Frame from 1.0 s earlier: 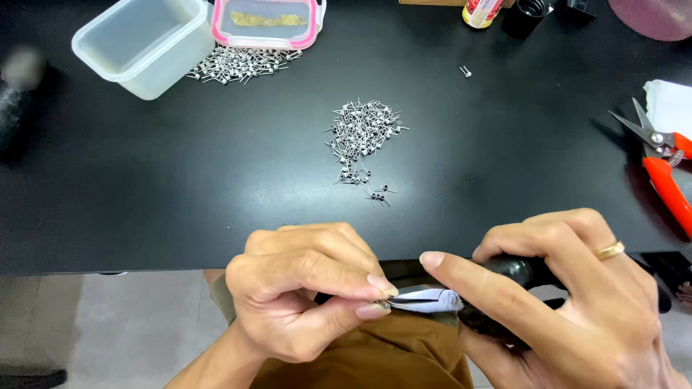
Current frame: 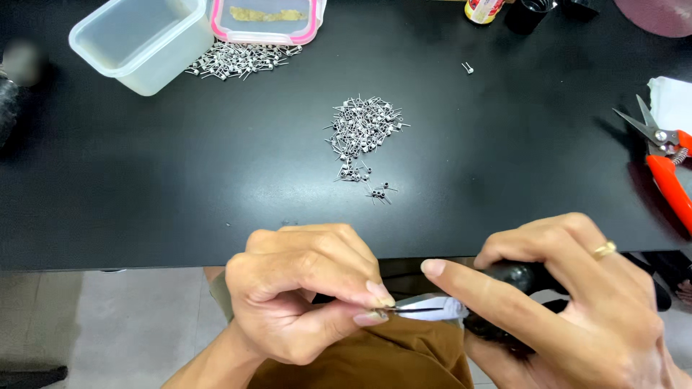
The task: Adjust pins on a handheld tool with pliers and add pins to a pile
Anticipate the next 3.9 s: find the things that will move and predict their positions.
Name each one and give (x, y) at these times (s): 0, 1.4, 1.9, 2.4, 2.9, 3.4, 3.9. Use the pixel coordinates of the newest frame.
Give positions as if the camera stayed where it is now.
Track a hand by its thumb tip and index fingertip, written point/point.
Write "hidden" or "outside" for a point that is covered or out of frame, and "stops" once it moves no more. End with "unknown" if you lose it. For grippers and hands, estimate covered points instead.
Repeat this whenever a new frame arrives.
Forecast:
black-handled needle-nose pliers: (484, 307) (476, 240) (422, 288) (396, 278) (407, 295) (403, 284) (462, 246)
small black and yellow screwdriver: hidden (378, 254) (351, 222) (351, 216) (346, 219) (351, 224) (372, 242)
small two-legged metal pin: (381, 312) (423, 249) (391, 220) (388, 211) (384, 220) (388, 222) (415, 243)
left hand: (386, 303)/(376, 301) (399, 268)/(430, 258) (374, 240)/(393, 219) (371, 230)/(386, 211) (370, 235)/(384, 221) (372, 235)/(388, 225) (391, 256)/(417, 250)
right hand: (494, 275)/(437, 265) (420, 255)/(441, 230) (413, 293)/(385, 266) (389, 284)/(356, 266) (400, 305)/(365, 285) (399, 292)/(364, 279) (457, 258)/(430, 234)

